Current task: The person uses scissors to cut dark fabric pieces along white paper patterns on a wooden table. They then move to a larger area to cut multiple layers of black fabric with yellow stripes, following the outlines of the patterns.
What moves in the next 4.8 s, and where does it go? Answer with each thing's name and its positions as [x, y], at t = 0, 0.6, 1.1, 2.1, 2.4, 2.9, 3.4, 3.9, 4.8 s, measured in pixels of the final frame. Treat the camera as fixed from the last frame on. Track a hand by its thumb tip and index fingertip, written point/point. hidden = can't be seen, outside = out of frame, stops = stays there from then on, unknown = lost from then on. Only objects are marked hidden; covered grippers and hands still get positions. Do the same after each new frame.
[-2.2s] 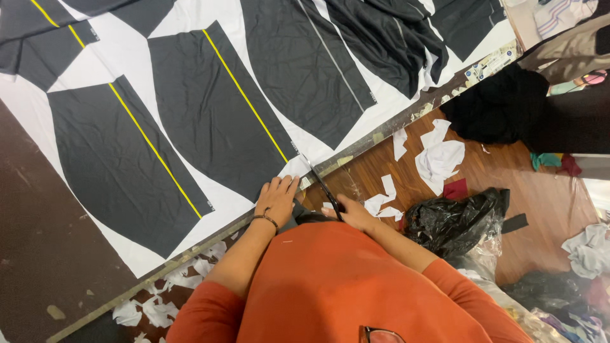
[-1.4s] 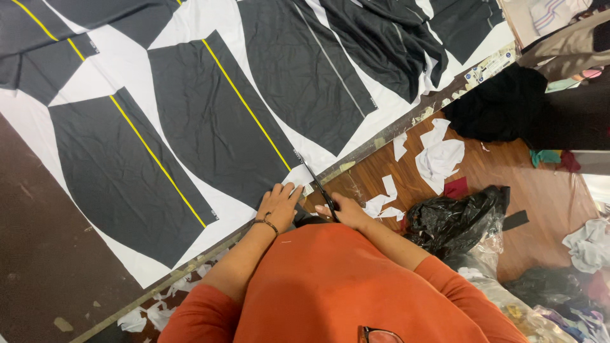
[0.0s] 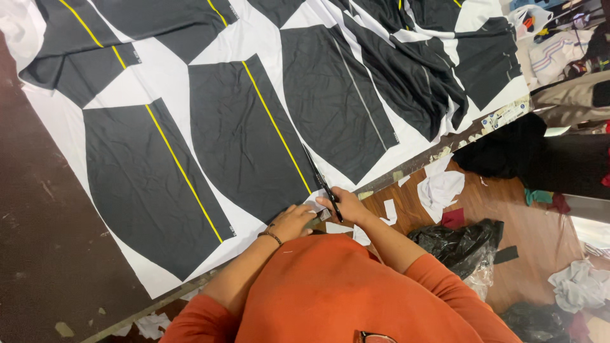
black-handled scissors: [323, 184] [317, 172] [312, 160] [300, 140] [295, 132] [290, 121] [284, 110] [280, 101] [304, 56]
white fabric sheet printed with black panels: [270, 108] [273, 101] [276, 94] [278, 83] [276, 82] [277, 83] [276, 80] [278, 78] [266, 60]
left hand: [313, 236]/[315, 220] [294, 229]/[295, 216] [293, 229]/[294, 216] [294, 224]/[296, 212] [293, 221]/[301, 204] [302, 212]/[312, 206] [301, 213]/[312, 206] [303, 215]/[312, 209] [279, 98]/[271, 79]
right hand: [316, 207]/[330, 212] [310, 189]/[323, 195] [301, 176]/[316, 184] [291, 153]/[307, 153] [286, 147]/[302, 156] [279, 135]/[294, 145] [272, 121]/[286, 132] [269, 113]/[284, 122] [316, 74]/[330, 69]

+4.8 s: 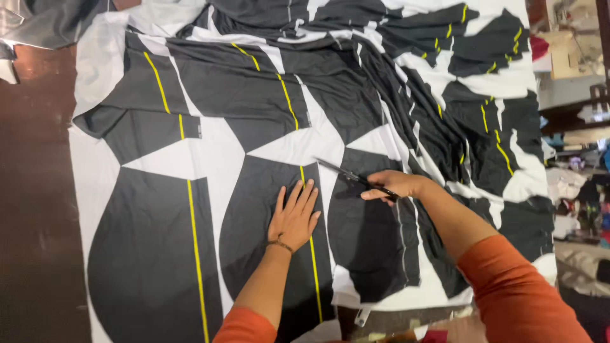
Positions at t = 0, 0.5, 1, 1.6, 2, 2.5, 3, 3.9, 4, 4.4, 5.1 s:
black-handled scissors: [356, 178] [353, 148] [352, 148] [350, 150] [352, 157] [340, 174] [335, 173] [319, 172] [316, 170] [307, 169] [298, 166]
right hand: [363, 202]/[377, 199] [377, 168]/[377, 154] [375, 168]/[375, 154] [371, 170]/[373, 157] [368, 181]/[376, 171] [348, 199]/[367, 191] [345, 199]/[365, 189] [327, 198]/[346, 190] [326, 197]/[345, 190] [316, 196]/[336, 188] [304, 192]/[324, 184]

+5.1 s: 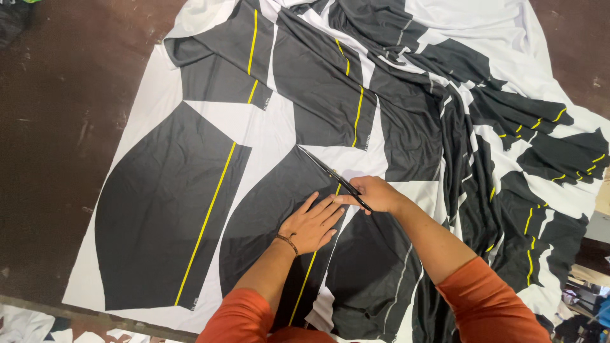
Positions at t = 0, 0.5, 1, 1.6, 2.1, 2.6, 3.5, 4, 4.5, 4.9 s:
black-handled scissors: [341, 181] [340, 178] [368, 276] outside outside outside outside outside outside outside
white fabric sheet printed with black panels: [348, 167] [348, 167] [342, 178] [333, 205] [331, 209] [333, 213] stops
left hand: [336, 234]/[344, 214] [336, 234]/[345, 213] [339, 246]/[345, 217] outside/[296, 339] outside outside outside outside stops
right hand: [336, 208]/[357, 209] [343, 205]/[354, 203] [367, 314]/[377, 314] outside outside outside outside outside outside outside

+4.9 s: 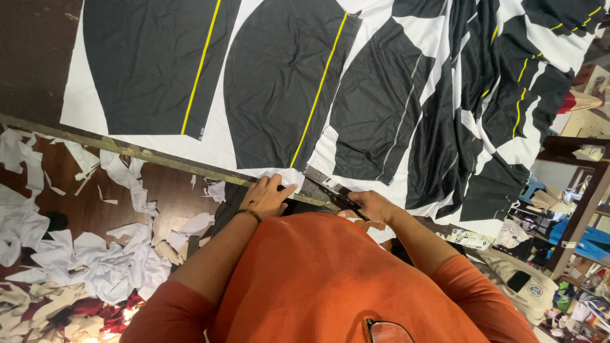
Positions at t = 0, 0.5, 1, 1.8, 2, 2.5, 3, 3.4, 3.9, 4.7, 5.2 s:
black-handled scissors: [336, 196] [335, 192] [338, 185] [328, 175] [329, 174] [325, 175] [315, 173] [307, 172] [299, 171] [289, 172] [278, 195]
white fabric sheet printed with black panels: [332, 86] [330, 86] [330, 86] [326, 86] [327, 86] [327, 85] [322, 85] [318, 82] [317, 79] [309, 82] [279, 72]
white fabric offcut strip: hidden hidden hidden hidden hidden hidden hidden hidden hidden [276, 180] [221, 184]
left hand: [287, 210]/[293, 193] [286, 210]/[295, 191] [286, 212]/[296, 191] [289, 211]/[298, 191] [290, 211]/[299, 190] [292, 210]/[300, 189] [291, 209]/[300, 190] [295, 204]/[303, 189] [293, 211]/[302, 191] [293, 203]/[290, 198] [215, 212]/[204, 209]
right hand: [342, 220]/[353, 214] [340, 217]/[353, 213] [344, 209]/[353, 200] [339, 202]/[353, 186] [338, 202]/[354, 187] [335, 201]/[348, 187] [326, 200]/[340, 186] [318, 199]/[333, 184] [308, 196]/[324, 181] [296, 196]/[310, 183] [276, 220]/[293, 218]

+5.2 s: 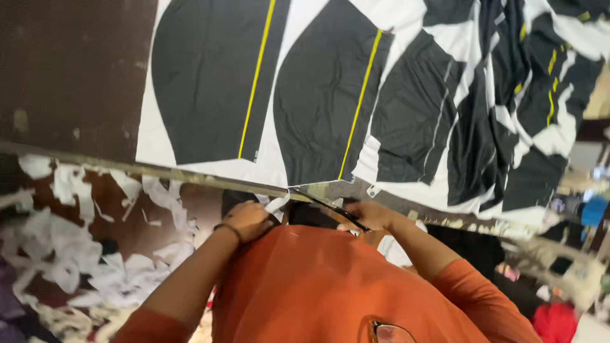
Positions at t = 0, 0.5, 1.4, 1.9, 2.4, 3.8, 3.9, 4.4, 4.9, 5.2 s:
black-handled scissors: [334, 209] [293, 222] [293, 227] [288, 227] [287, 223] [282, 201] [281, 197] [277, 187] [275, 175] [270, 164]
white fabric sheet printed with black panels: [362, 95] [362, 95] [362, 95] [327, 109] [329, 106] [338, 95] [339, 94] [340, 90] [345, 83] [346, 84]
white fabric offcut strip: [276, 204] [263, 195] hidden hidden hidden hidden hidden hidden hidden hidden
left hand: [275, 230]/[264, 229] [233, 222]/[231, 213] [224, 200]/[237, 181] [245, 209]/[265, 194] [241, 211]/[262, 196] [238, 215]/[255, 199] [237, 215]/[255, 199] [244, 212]/[257, 199] [195, 161]/[203, 129] [190, 162]/[200, 131]
right hand: [337, 232]/[350, 228] [282, 242]/[290, 251] [281, 250]/[290, 259] [274, 247]/[285, 258] [273, 246]/[285, 255] [267, 223]/[280, 230] [264, 216]/[277, 225] [261, 204]/[274, 214] [258, 195]/[271, 205] [252, 182]/[265, 194]

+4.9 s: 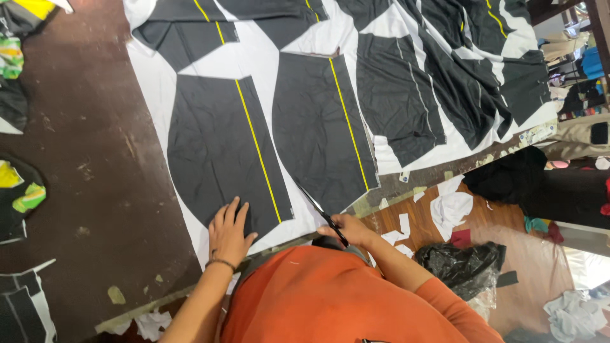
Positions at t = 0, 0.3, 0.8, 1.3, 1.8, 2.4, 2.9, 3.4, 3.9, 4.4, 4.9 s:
black-handled scissors: [322, 212] [314, 207] [308, 203] [295, 194] [283, 183] [274, 176] [272, 171] [270, 164] [263, 147] [262, 135] [261, 123]
left hand: [255, 239]/[247, 211] [252, 242]/[246, 213] [242, 229]/[233, 204] [206, 209]/[191, 184] [202, 209]/[186, 183] [176, 177]/[160, 155] [176, 177]/[160, 155] [175, 176]/[160, 154] stops
right hand: [320, 237]/[334, 238] [310, 229]/[324, 233] [302, 223]/[315, 229] [285, 213]/[299, 223] [274, 197]/[286, 208] [264, 185]/[271, 201] [260, 182]/[268, 197] [259, 170]/[264, 186] [253, 149]/[259, 168] [253, 136]/[258, 156] [252, 122]/[257, 145]

